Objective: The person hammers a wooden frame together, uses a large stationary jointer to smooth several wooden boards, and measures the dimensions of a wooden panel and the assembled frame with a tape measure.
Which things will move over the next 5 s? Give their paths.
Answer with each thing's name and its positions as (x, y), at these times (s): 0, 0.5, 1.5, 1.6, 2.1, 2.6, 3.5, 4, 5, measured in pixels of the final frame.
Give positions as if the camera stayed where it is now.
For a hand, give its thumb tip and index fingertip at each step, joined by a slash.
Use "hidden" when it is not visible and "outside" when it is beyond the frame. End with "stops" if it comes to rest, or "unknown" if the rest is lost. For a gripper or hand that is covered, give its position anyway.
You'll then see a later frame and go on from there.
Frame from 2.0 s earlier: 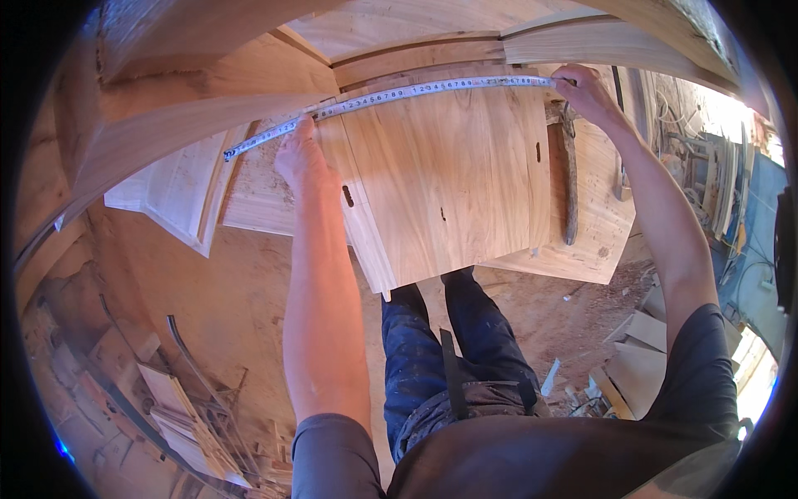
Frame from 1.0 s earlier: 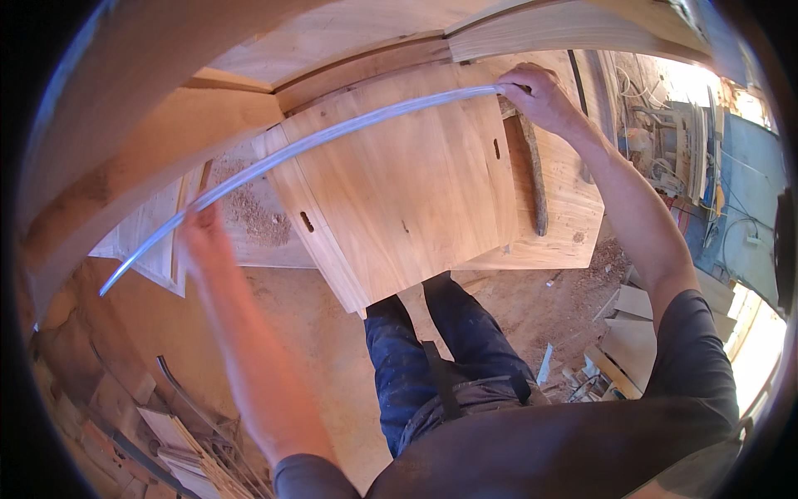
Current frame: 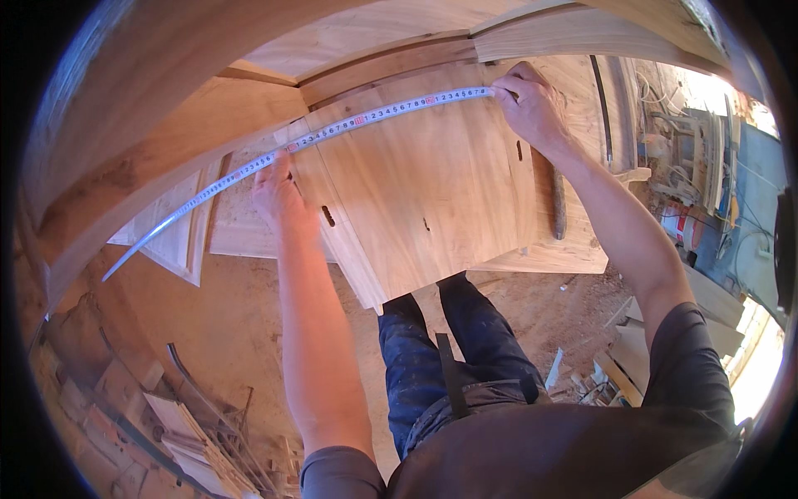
white tape measure: (287, 150) (267, 162) (279, 150) (279, 150) (276, 150) (271, 151) (270, 151) (269, 151) (296, 141)
left hand: (281, 149)/(280, 146) (302, 142)/(294, 144) (302, 132)/(290, 130) (303, 130)/(292, 130) (303, 127)/(296, 130) (306, 128)/(297, 128) (307, 128)/(301, 129) (305, 128)/(301, 129) (292, 136)/(290, 137)
right hand: (497, 89)/(496, 89) (469, 86)/(469, 89) (513, 78)/(511, 75) (512, 77)/(512, 73) (514, 76)/(513, 74) (514, 76)/(512, 73) (513, 77)/(514, 74) (512, 76)/(514, 72) (500, 76)/(499, 77)

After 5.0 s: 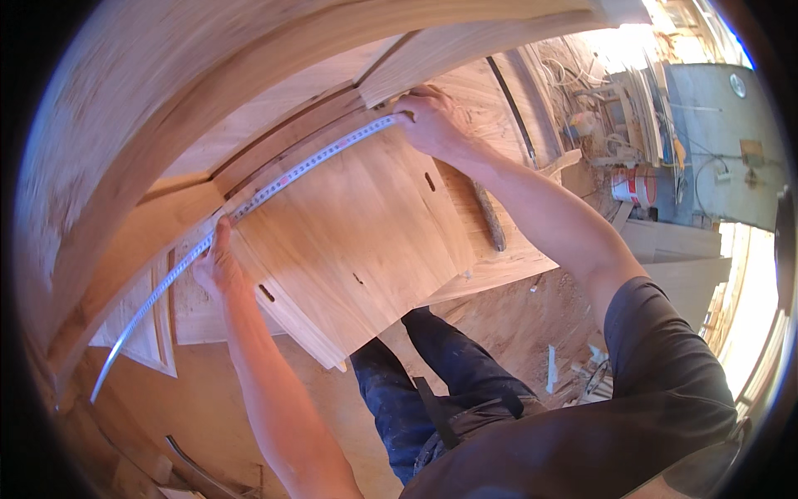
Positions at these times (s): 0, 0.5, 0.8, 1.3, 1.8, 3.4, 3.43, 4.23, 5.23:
white tape measure: (227, 225) (230, 219) (233, 215) (233, 215) (228, 219) (231, 217) (232, 216) (218, 231) (210, 236)
left hand: (224, 219)/(224, 219) (216, 223)/(219, 221) (215, 221)/(217, 222) (210, 225)/(213, 225) (207, 228)/(209, 228) (212, 227)/(216, 224) (212, 226)/(216, 223) (228, 218)/(226, 218) (233, 213)/(227, 213)

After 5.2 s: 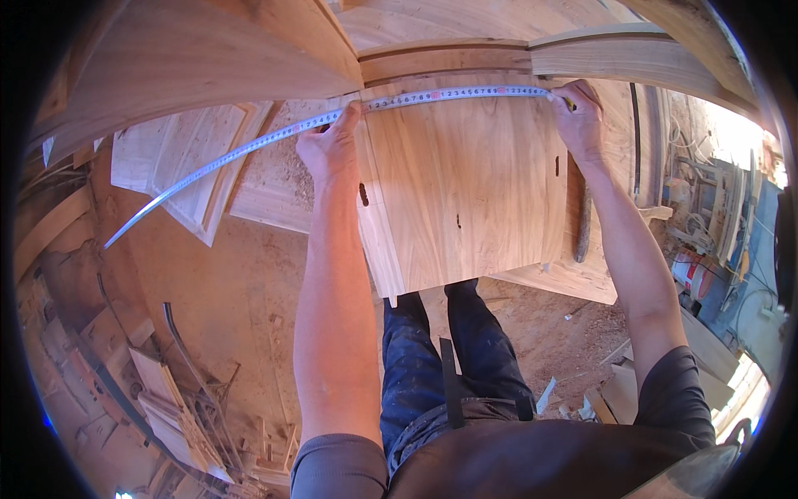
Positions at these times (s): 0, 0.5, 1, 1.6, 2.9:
white tape measure: (319, 120) (362, 106) (356, 107) (358, 107) (313, 220)
left hand: (357, 106)/(348, 105) (346, 107)/(343, 111) (329, 111)/(328, 116) (322, 112)/(321, 113) (325, 205)/(332, 195)
right hand: (552, 96)/(552, 93) (549, 97)/(551, 96) (540, 96)/(541, 93) (539, 95)/(537, 87) (518, 222)/(517, 224)

